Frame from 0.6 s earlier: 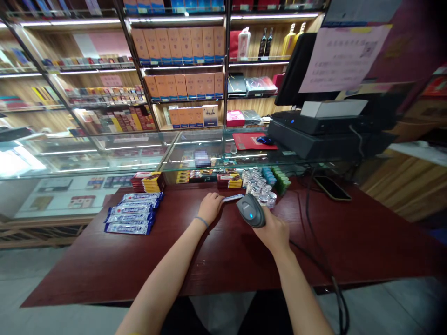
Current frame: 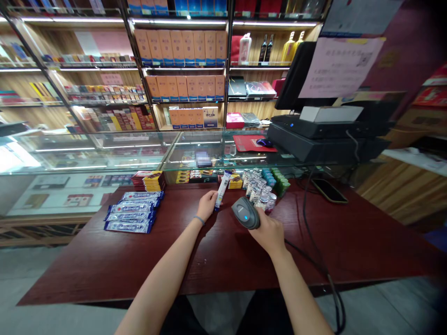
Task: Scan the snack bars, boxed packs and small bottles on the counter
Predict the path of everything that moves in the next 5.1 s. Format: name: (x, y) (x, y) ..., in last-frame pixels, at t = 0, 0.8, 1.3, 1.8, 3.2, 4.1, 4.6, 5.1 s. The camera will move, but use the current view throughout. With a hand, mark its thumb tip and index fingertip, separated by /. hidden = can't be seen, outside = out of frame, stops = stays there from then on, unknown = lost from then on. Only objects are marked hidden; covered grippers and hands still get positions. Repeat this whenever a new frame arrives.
gray handheld barcode scanner: (246, 213) (246, 213) (247, 214) (241, 219) (247, 213) (238, 217) (231, 217) (227, 215)
blue and white snack bar: (222, 190) (219, 189) (182, 178) (138, 196) hidden hidden hidden hidden
maroon and yellow boxed pack: (233, 177) (233, 177) (233, 177) (233, 177) (230, 177) (209, 191) (199, 185) (192, 190)
left hand: (218, 193)/(221, 195) (217, 191)/(220, 193) (179, 185)/(179, 178) (131, 204)/(138, 199) (225, 188)/(230, 183) (203, 195)/(203, 194) (199, 194)/(197, 192) (189, 192)/(191, 192)
right hand: (252, 219)/(253, 210) (251, 219)/(253, 212) (251, 220)/(254, 212) (246, 221)/(247, 215) (255, 216)/(254, 207) (244, 225)/(245, 210) (237, 224)/(235, 210) (233, 222)/(232, 209)

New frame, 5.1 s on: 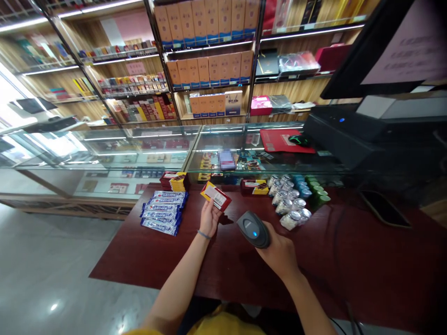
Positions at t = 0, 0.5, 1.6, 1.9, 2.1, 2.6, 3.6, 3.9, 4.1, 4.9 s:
gray handheld barcode scanner: (254, 230) (248, 231) (260, 226) (264, 226) (268, 225) (297, 233) (293, 233) (268, 231) (258, 232) (254, 233)
maroon and yellow boxed pack: (216, 196) (216, 198) (172, 176) stops
maroon and yellow boxed pack: (254, 183) (254, 183) (254, 183) (254, 183) (254, 183) (256, 183) (229, 188) (215, 191) stops
left hand: (214, 199)/(215, 197) (216, 201)/(213, 197) (174, 184)/(179, 180) (177, 187)/(180, 177) (180, 184)/(180, 174) (255, 196)/(260, 187) (229, 193)/(224, 190) (215, 194)/(212, 193) stops
right hand: (259, 238)/(259, 224) (253, 240)/(253, 232) (261, 234)/(264, 224) (264, 234)/(269, 223) (269, 233)/(274, 223) (299, 241)/(303, 234) (299, 241)/(298, 236) (272, 239)/(273, 228) (265, 240)/(264, 226) (262, 241)/(261, 233)

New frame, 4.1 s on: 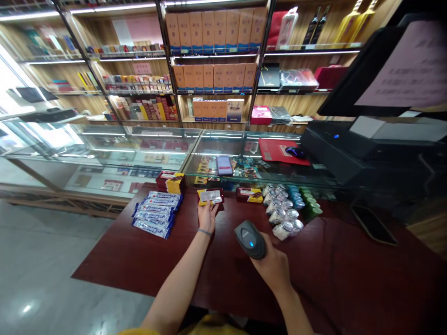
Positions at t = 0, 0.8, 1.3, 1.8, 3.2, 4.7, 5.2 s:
gray handheld barcode scanner: (250, 240) (246, 241) (247, 239) (248, 238) (295, 244) (246, 246) (242, 247)
maroon and yellow boxed pack: (210, 196) (210, 196) (174, 180) (169, 177) stops
maroon and yellow boxed pack: (249, 193) (249, 193) (249, 193) (249, 193) (250, 192) (204, 195) (205, 196)
left hand: (210, 199)/(207, 198) (209, 198)/(206, 199) (175, 187)/(178, 182) (174, 184)/(177, 180) (256, 205)/(262, 197) (204, 200)/(200, 198) (204, 200)/(201, 198)
right hand: (256, 249)/(257, 235) (254, 250)/(253, 241) (252, 247)/(254, 239) (252, 245)/(254, 238) (298, 254)/(302, 247) (254, 254)/(254, 236) (251, 255)/(248, 241)

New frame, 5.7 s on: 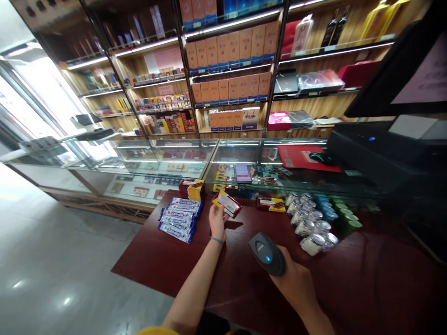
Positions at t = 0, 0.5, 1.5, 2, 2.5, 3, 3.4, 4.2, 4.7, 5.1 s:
gray handheld barcode scanner: (267, 254) (266, 251) (271, 251) (302, 256) (331, 266) (332, 267) (318, 262) (268, 261) (268, 258) (270, 253)
maroon and yellow boxed pack: (227, 204) (190, 184) stops
maroon and yellow boxed pack: (270, 202) (270, 202) (270, 202) (270, 202) (271, 201) (272, 203) (244, 204) (225, 205) (226, 205) (212, 197)
left hand: (224, 205)/(221, 205) (189, 190)/(193, 185) (200, 193)/(200, 183) (253, 212)/(258, 203) (278, 214)/(280, 203) (276, 209)/(279, 206) (240, 202)/(240, 202) (224, 208)/(221, 206) (225, 208)/(221, 207) (210, 201)/(208, 198)
right hand: (275, 265)/(273, 249) (272, 260)/(272, 248) (277, 259)/(277, 247) (307, 267)/(312, 250) (338, 279)/(342, 269) (337, 277)/(341, 269) (321, 272)/(326, 264) (276, 271)/(274, 262) (278, 268)/(276, 254) (278, 260)/(276, 249)

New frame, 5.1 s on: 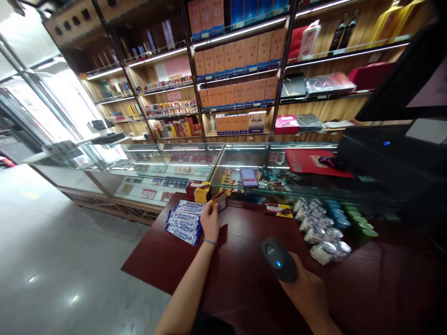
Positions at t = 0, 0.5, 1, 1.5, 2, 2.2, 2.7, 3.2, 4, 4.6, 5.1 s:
gray handheld barcode scanner: (278, 260) (275, 256) (274, 256) (293, 259) (341, 274) (343, 276) (341, 277) (316, 266) (272, 260) (275, 258) (277, 256)
maroon and yellow boxed pack: (219, 200) (198, 187) (199, 184) (199, 184) (199, 184) (199, 184) (199, 184) (199, 184) (199, 184) (199, 184) hidden
maroon and yellow boxed pack: (279, 210) (279, 210) (279, 210) (279, 210) (281, 208) (280, 209) (275, 207) (239, 211) (235, 209) (230, 205) (198, 185)
left hand: (217, 204)/(215, 201) (203, 192)/(205, 188) (206, 196)/(206, 188) (245, 208)/(244, 201) (299, 224)/(294, 212) (298, 221)/(292, 211) (278, 211)/(278, 207) (237, 210)/(234, 210) (232, 211)/(230, 208) (227, 205)/(226, 205) (199, 190)/(202, 184)
right hand: (286, 268)/(284, 255) (282, 265)/(281, 253) (281, 267)/(281, 253) (301, 271)/(302, 257) (347, 284)/(353, 277) (351, 288)/(356, 279) (346, 288)/(353, 278) (318, 274)/(328, 267) (280, 271)/(278, 260) (279, 268)/(281, 253) (281, 265)/(283, 253)

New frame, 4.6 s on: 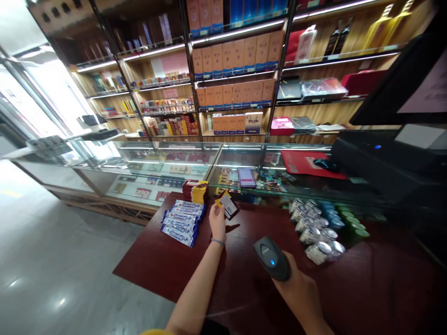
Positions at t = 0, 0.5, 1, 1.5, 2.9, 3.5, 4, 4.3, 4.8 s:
gray handheld barcode scanner: (272, 259) (274, 257) (274, 256) (293, 266) (356, 292) (313, 270) (313, 270) (309, 268) (271, 268)
maroon and yellow boxed pack: (227, 206) (195, 185) stops
small silver-capped bottle: (318, 251) (318, 251) (318, 251) (318, 251) (271, 227) (240, 217) (238, 217) stops
left hand: (225, 205)/(223, 205) (197, 190)/(200, 184) (201, 193)/(199, 186) (217, 197)/(216, 187) (276, 235)/(264, 216) (239, 221)/(235, 204) (237, 219)/(233, 204) (236, 219)/(235, 207) (236, 220)/(237, 211)
right hand: (276, 269)/(278, 254) (278, 266)/(280, 253) (276, 266)/(279, 252) (303, 276)/(302, 262) (361, 302)/(368, 296) (315, 277)/(321, 271) (315, 276)/(322, 272) (310, 274)/(315, 264) (284, 277)/(278, 263)

